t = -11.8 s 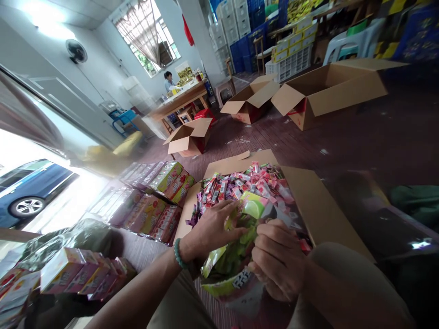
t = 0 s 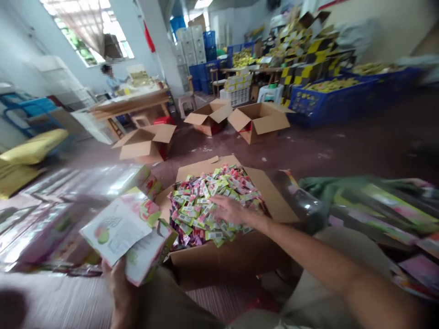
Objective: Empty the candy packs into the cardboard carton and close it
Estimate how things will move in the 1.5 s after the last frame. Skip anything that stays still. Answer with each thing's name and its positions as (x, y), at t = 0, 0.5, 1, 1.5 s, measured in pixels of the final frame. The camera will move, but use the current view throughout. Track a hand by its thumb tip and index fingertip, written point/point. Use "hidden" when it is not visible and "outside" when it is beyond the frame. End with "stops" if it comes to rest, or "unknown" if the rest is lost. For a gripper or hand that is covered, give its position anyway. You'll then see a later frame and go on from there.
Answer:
white and green candy box: hidden (308, 191) outside hidden
heap of green candy packets: (214, 206) (229, 200) (221, 201) (217, 202)
right hand: (205, 211)/(203, 197) (348, 217)/(343, 206) (337, 237)/(361, 222) (224, 218)/(220, 197)

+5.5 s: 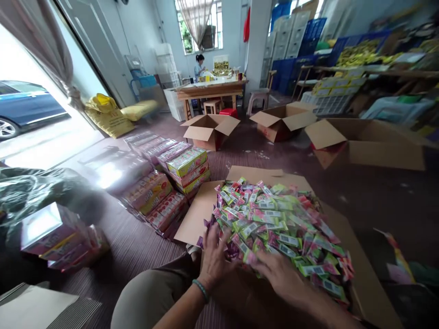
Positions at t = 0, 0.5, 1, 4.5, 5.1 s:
large cardboard carton of candy: (271, 247) (263, 245) (276, 255) (281, 247) (273, 229)
heap of green candy packets: (271, 228) (270, 227) (274, 231) (257, 226) (257, 226)
left hand: (235, 255)/(226, 229) (169, 232)/(187, 220) (217, 229)/(218, 220) (244, 238)/(249, 221) (231, 251)/(238, 225)
right hand: (254, 256)/(251, 263) (221, 231)/(227, 213) (244, 228)/(243, 218) outside/(384, 322) (290, 259)/(301, 245)

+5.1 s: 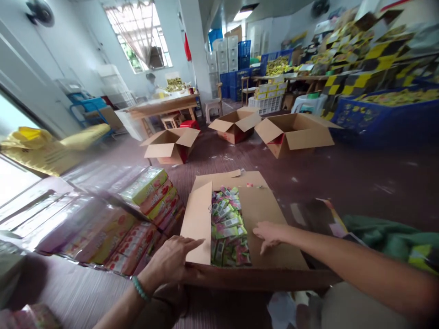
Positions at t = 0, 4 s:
left hand: (197, 273)/(204, 240) (206, 237)/(200, 223)
right hand: (257, 254)/(263, 237) (231, 185)/(230, 188)

